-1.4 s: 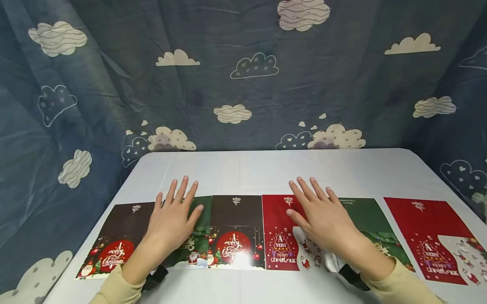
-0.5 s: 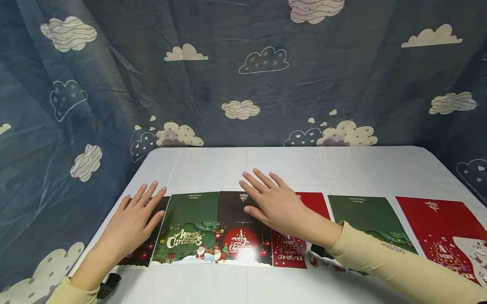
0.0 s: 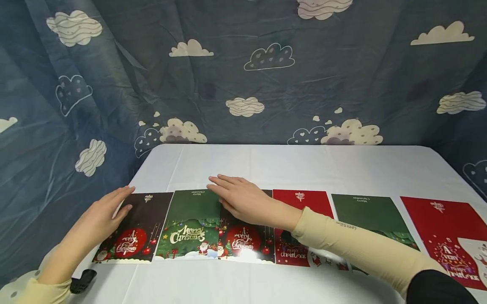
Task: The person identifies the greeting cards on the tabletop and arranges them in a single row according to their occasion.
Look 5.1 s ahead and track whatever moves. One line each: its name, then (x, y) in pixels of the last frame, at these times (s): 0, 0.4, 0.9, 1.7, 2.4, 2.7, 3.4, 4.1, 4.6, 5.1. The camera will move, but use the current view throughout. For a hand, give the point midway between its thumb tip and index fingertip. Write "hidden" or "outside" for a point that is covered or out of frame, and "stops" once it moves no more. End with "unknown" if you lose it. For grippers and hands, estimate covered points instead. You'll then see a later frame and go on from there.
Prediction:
dark brown Christmas card: (137, 224) (137, 224) (137, 224) (139, 225) (140, 216) (146, 205) (164, 179) (172, 167) (169, 168) (167, 168)
left hand: (141, 198) (117, 205) (119, 218) (124, 216) (121, 204) (127, 193) (149, 169) (161, 156) (150, 154) (149, 153)
right hand: (221, 193) (202, 201) (179, 219) (170, 222) (168, 211) (173, 201) (191, 175) (195, 163) (197, 158) (194, 156)

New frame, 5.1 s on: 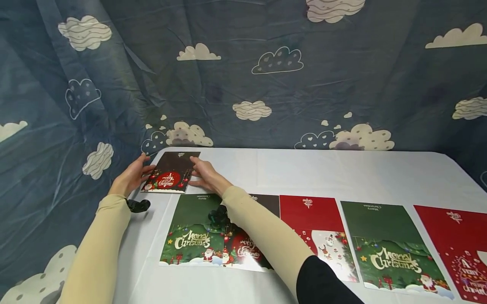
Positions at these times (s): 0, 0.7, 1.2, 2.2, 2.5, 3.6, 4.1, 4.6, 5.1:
dark brown Christmas card: (245, 241) (245, 241) (245, 241) (245, 241) (245, 241) (245, 241) (254, 227) stops
left hand: (155, 156) (161, 155) (168, 154) (209, 182) (223, 192) (232, 214) (232, 212) (235, 215) (230, 209)
right hand: (200, 159) (200, 162) (208, 153) (255, 170) (269, 183) (288, 218) stops

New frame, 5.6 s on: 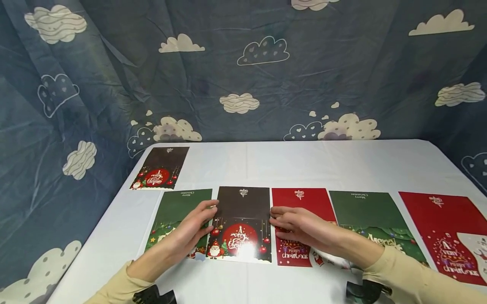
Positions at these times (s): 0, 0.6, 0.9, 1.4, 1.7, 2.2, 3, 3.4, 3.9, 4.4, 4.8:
dark brown Christmas card: (242, 220) (241, 219) (242, 220) (241, 219) (240, 220) (241, 221) (241, 219) (238, 211) (234, 199) (221, 187) (212, 177)
left hand: (226, 203) (214, 198) (213, 198) (212, 198) (215, 204) (219, 208) (218, 209) (215, 204) (207, 189) (196, 176) (187, 166)
right hand: (279, 214) (283, 209) (283, 209) (282, 210) (282, 210) (279, 212) (281, 209) (280, 202) (274, 189) (262, 176) (248, 165)

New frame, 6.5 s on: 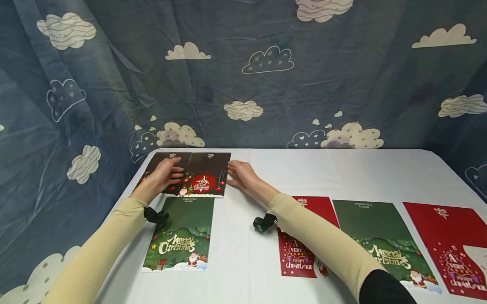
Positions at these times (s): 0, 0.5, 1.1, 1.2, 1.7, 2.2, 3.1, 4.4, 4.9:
green Christmas card: (183, 231) (183, 231) (183, 231) (183, 231) (183, 231) (179, 234) (184, 243) (228, 201) (239, 184)
left hand: (187, 158) (187, 161) (172, 173) (171, 177) (166, 202) (160, 212) (161, 221) (202, 188) (215, 170)
right hand: (237, 162) (236, 161) (228, 182) (227, 187) (225, 211) (216, 224) (222, 228) (265, 190) (274, 177)

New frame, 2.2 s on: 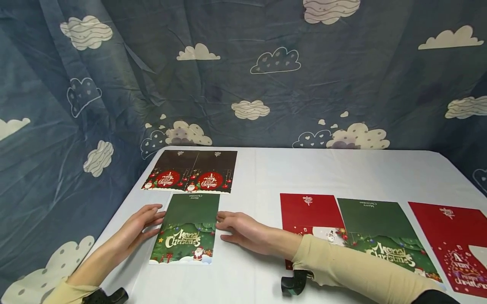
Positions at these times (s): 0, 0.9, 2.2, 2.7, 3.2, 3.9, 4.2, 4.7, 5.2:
green Christmas card: (188, 225) (192, 235) (234, 197) (245, 180) (253, 170) (256, 171) stops
left hand: (169, 206) (170, 215) (210, 184) (222, 167) (236, 155) (238, 154) (239, 154) (240, 156) (241, 157)
right hand: (223, 218) (229, 222) (271, 187) (280, 174) (287, 163) (288, 162) (289, 162) (288, 161) (293, 160)

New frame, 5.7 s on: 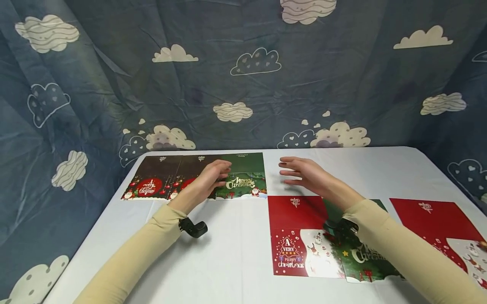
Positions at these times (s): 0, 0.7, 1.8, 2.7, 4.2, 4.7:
green Christmas card: (358, 252) (358, 252) (358, 252) (382, 232) (322, 182) (305, 172)
left hand: (237, 164) (286, 190) (344, 233) (342, 221) (285, 171) (271, 162)
right hand: (290, 161) (328, 172) unknown

